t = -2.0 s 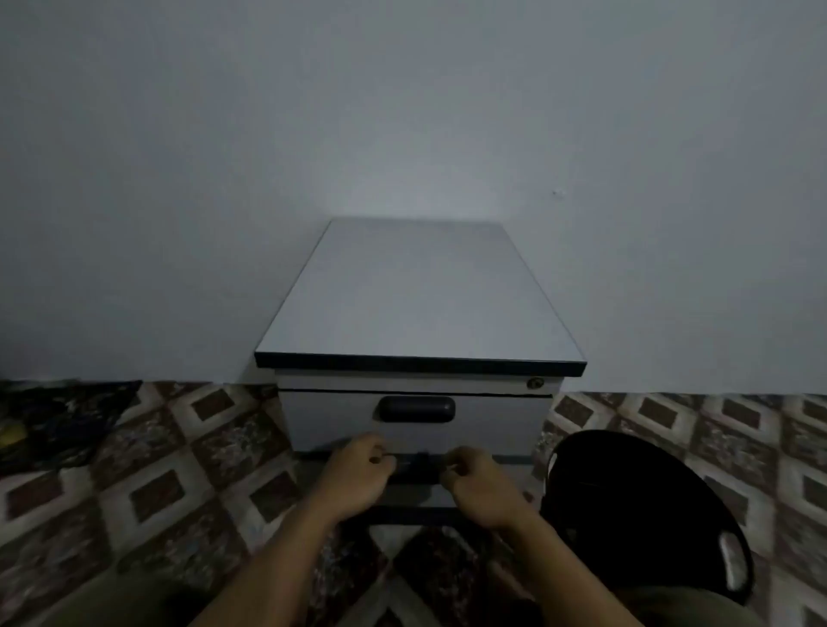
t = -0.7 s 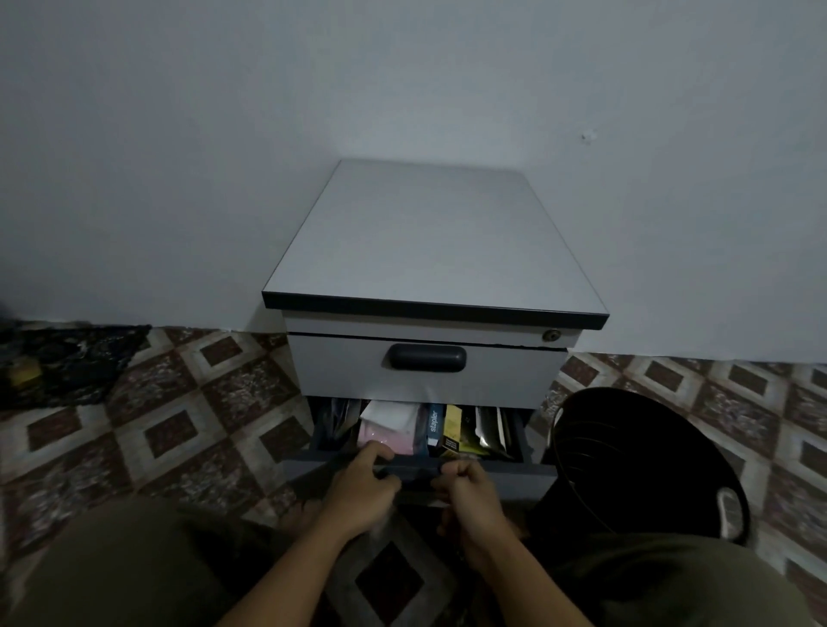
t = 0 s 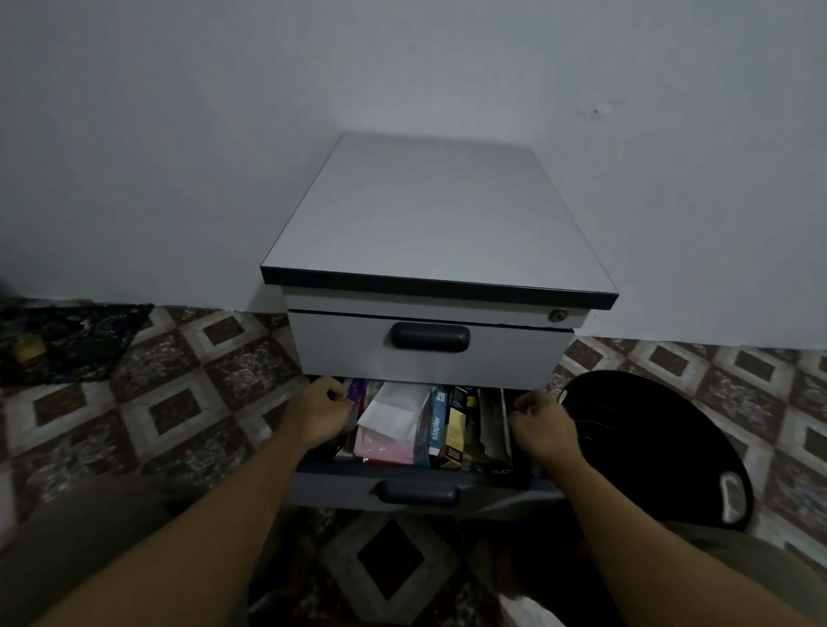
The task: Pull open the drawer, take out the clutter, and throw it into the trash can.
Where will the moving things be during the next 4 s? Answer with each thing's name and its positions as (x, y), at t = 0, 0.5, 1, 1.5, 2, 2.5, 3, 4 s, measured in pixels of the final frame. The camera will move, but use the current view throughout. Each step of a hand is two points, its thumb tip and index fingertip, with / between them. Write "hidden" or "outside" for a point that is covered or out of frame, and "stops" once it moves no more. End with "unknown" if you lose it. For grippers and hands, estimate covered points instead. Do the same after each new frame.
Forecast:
gray drawer with black interior: (421, 446) (420, 453) (416, 489) (417, 498) (415, 509) stops
stack of cardboard stationery packages: (421, 424) (421, 424) (421, 424) (421, 424) (421, 424) (419, 515) (420, 500) (424, 497)
left hand: (344, 398)/(348, 393) (359, 410)/(354, 387) (330, 446)/(320, 438) (347, 452)/(344, 415) (335, 443)/(337, 430) (385, 483)/(385, 446) (366, 467)/(374, 479) (407, 476)/(390, 426)
right hand: (514, 415)/(514, 406) (500, 423)/(503, 404) (510, 457)/(525, 456) (506, 462)/(511, 440) (496, 466)/(514, 443) (457, 497)/(486, 441) (452, 477)/(462, 480) (449, 467)/(469, 470)

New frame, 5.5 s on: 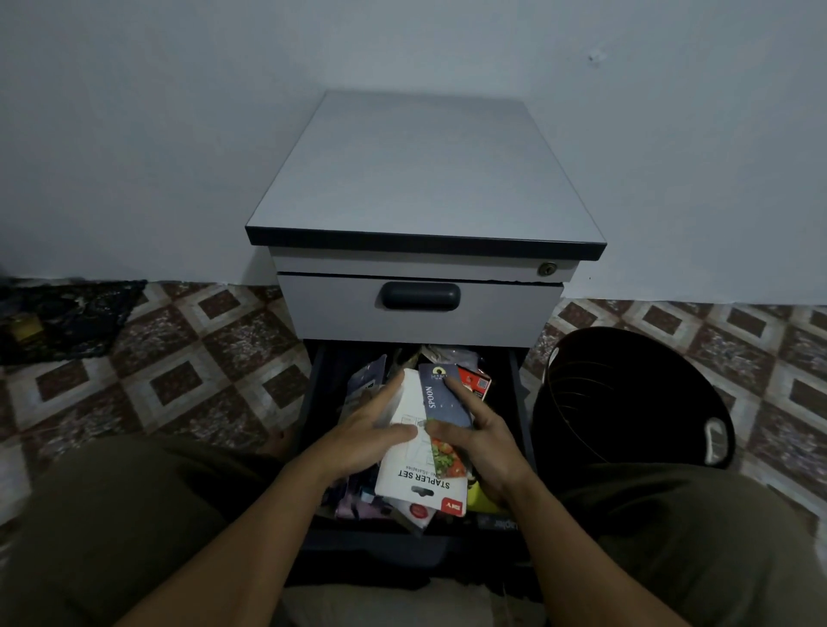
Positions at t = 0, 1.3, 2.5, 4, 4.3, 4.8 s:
stack of cardboard stationery packages: (424, 442) (439, 434) (476, 429) (654, 397) (611, 417) (594, 420)
left hand: (417, 429)/(406, 366) (432, 433)/(412, 349) (469, 414)/(455, 313) (652, 375)/(638, 330) (638, 367)/(592, 350) (587, 345)/(572, 338)
right hand: (427, 433)/(439, 382) (434, 422)/(448, 361) (477, 410)/(496, 339) (667, 371)/(671, 345) (642, 389)/(646, 370) (648, 349)/(642, 337)

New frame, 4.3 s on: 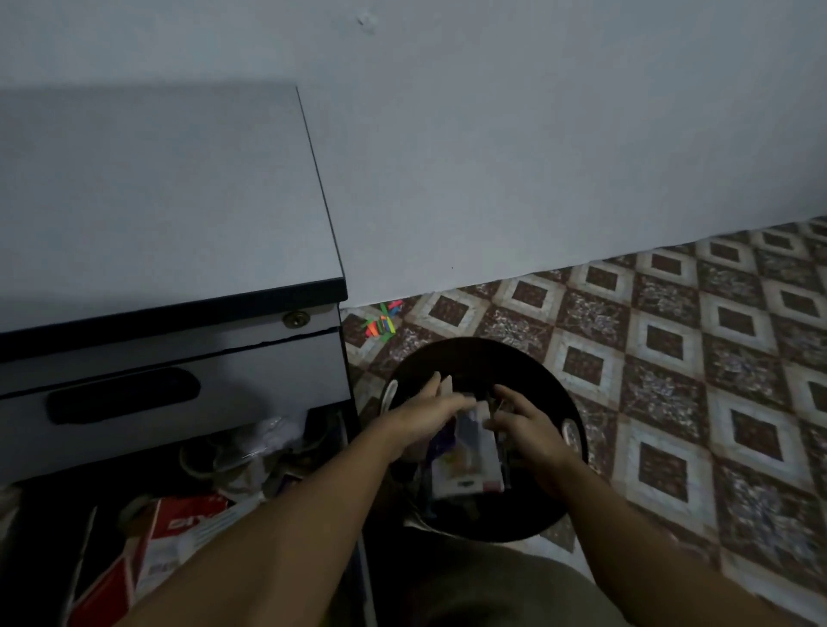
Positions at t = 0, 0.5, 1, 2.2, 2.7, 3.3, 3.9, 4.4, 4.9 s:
stack of cardboard stationery packages: (463, 452) (444, 462) stops
bundle of white, pink and red wrappers: (168, 543) (168, 543) (168, 543) (275, 565) (257, 557) (260, 554) (269, 561) (267, 562) (257, 566)
left hand: (475, 391)/(434, 371) (396, 393)/(389, 378) (115, 527)/(120, 505) (213, 491)/(229, 444) (179, 586)/(218, 544) (141, 560)/(153, 516) (136, 528)/(143, 489) (143, 531)/(143, 490) (133, 558)/(127, 505)
right hand: (485, 415)/(491, 384) (469, 378)/(467, 358) (279, 487)/(264, 486) (245, 487)/(241, 442) (227, 524)/(211, 497) (220, 568)/(229, 514) (258, 489)/(262, 431) (269, 486)/(238, 469) (260, 532)/(254, 542)

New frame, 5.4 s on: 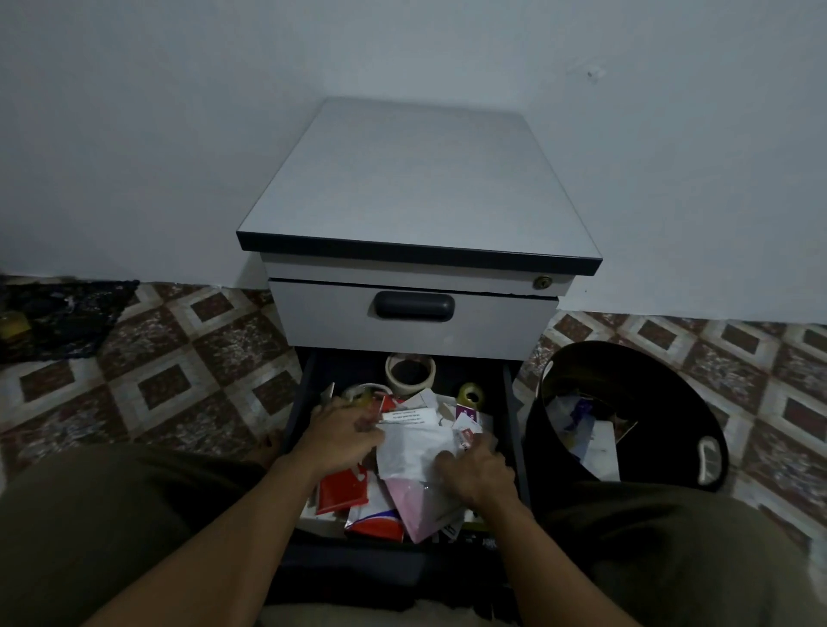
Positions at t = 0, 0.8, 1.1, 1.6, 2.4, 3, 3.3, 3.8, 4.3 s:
bundle of white, pink and red wrappers: (411, 465) (400, 458) (403, 459) (401, 453) (405, 458) (401, 456) (400, 456) stops
small black stapler box: (481, 540) (481, 540) (481, 540) (481, 540) (481, 540) (481, 540) (470, 532) (440, 434) (407, 433)
left hand: (383, 433)/(387, 419) (388, 444)/(377, 418) (387, 456)/(374, 426) (384, 443)/(366, 412) (385, 457)/(375, 400) (382, 457)/(372, 401) (379, 458)/(372, 403) (375, 456)/(375, 403) (391, 440)/(380, 399)
right hand: (442, 453)/(473, 439) (413, 466)/(442, 432) (421, 456)/(442, 428) (428, 447)/(441, 423) (434, 460)/(440, 421) (456, 525)/(430, 505) (470, 532)/(434, 514) (443, 412)/(445, 415) (411, 423)/(417, 424)

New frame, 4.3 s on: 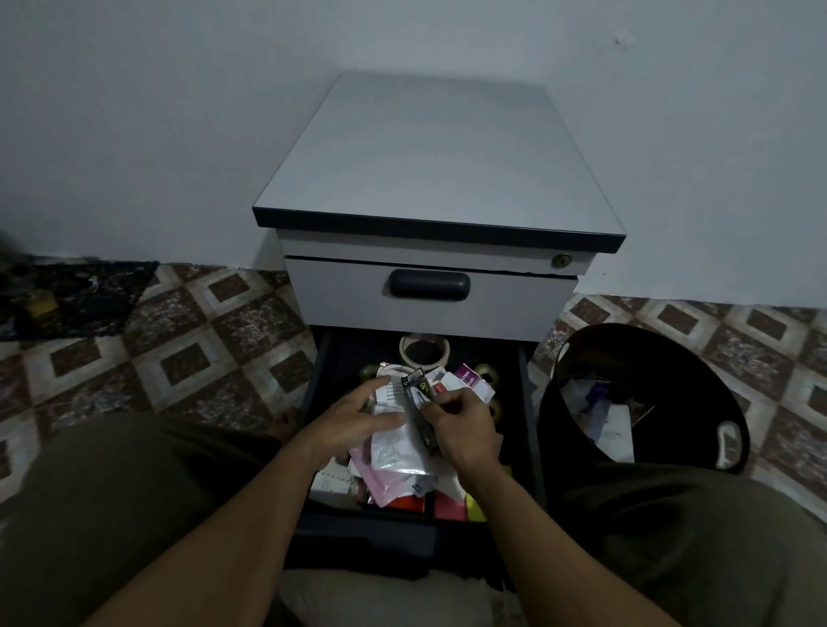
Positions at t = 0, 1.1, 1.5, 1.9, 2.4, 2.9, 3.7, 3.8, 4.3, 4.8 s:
bundle of white, pink and red wrappers: (408, 437) (410, 425) (410, 418) (401, 434) (400, 413) (393, 429) (443, 442) (467, 440) (670, 369) (697, 395)
small black stapler box: (421, 411) (399, 403) (398, 397) (392, 414) (391, 390) (383, 408) (431, 433) (458, 431) (681, 327) (707, 361)
left hand: (405, 418)/(395, 378) (401, 405)/(390, 376) (398, 399)/(389, 373) (395, 419)/(386, 389) (394, 393)/(384, 365) (386, 411)/(385, 384) (439, 418)/(435, 388) (460, 414)/(461, 386) (662, 315)/(655, 327) (696, 358)/(683, 372)
right hand: (425, 401)/(431, 403) (432, 407)/(456, 384) (433, 407)/(453, 380) (411, 440)/(443, 396) (408, 412)/(447, 366) (386, 439)/(439, 385) (450, 464)/(497, 380) (473, 460)/(522, 372) (690, 366)/(726, 293) (715, 391)/(731, 345)

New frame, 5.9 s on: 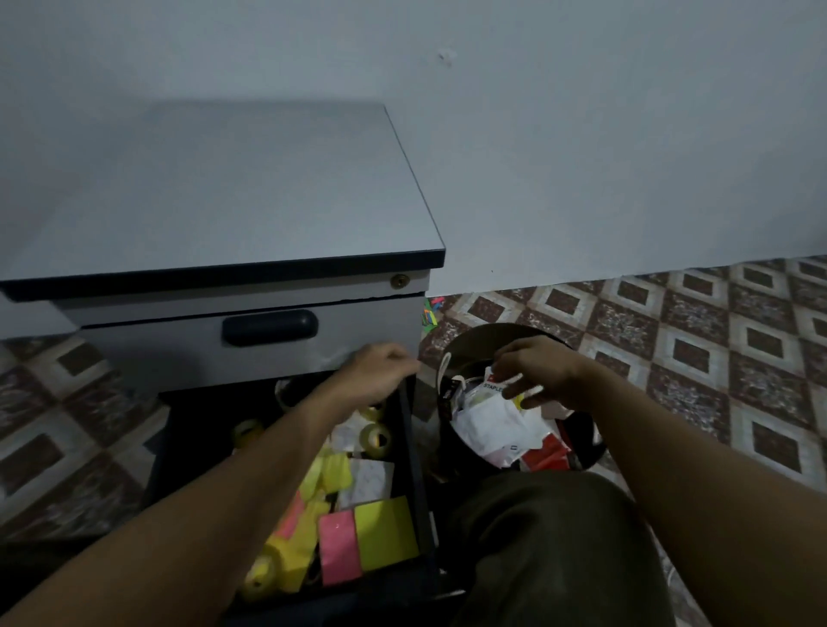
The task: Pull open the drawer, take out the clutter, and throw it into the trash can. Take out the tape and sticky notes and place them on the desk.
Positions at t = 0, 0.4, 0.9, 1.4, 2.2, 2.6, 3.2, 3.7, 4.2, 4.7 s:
clear plastic wrapper: hidden (325, 472) (325, 472) (326, 467) (481, 374) (477, 407) stops
small yellowish tape roll: (376, 440) (376, 440) (376, 440) (376, 440) (376, 440) (376, 440) hidden hidden (374, 439) (353, 434)
left hand: (417, 360)/(415, 368) (278, 443)/(268, 428) (278, 495)/(279, 449) (287, 484)/(287, 434) (311, 467)/(305, 418) (301, 467)/(299, 419) (251, 481)/(244, 444) (255, 475)/(247, 434) (249, 455)/(259, 432) (224, 475)/(229, 466)
right hand: (501, 369)/(492, 366) (362, 421)/(358, 409) (294, 501)/(331, 456) (318, 476)/(344, 423) (487, 397)/(492, 365) (476, 386)/(493, 359) (344, 452)/(350, 444) (345, 481)/(362, 437) (339, 495)/(357, 450) (352, 455)/(346, 438)

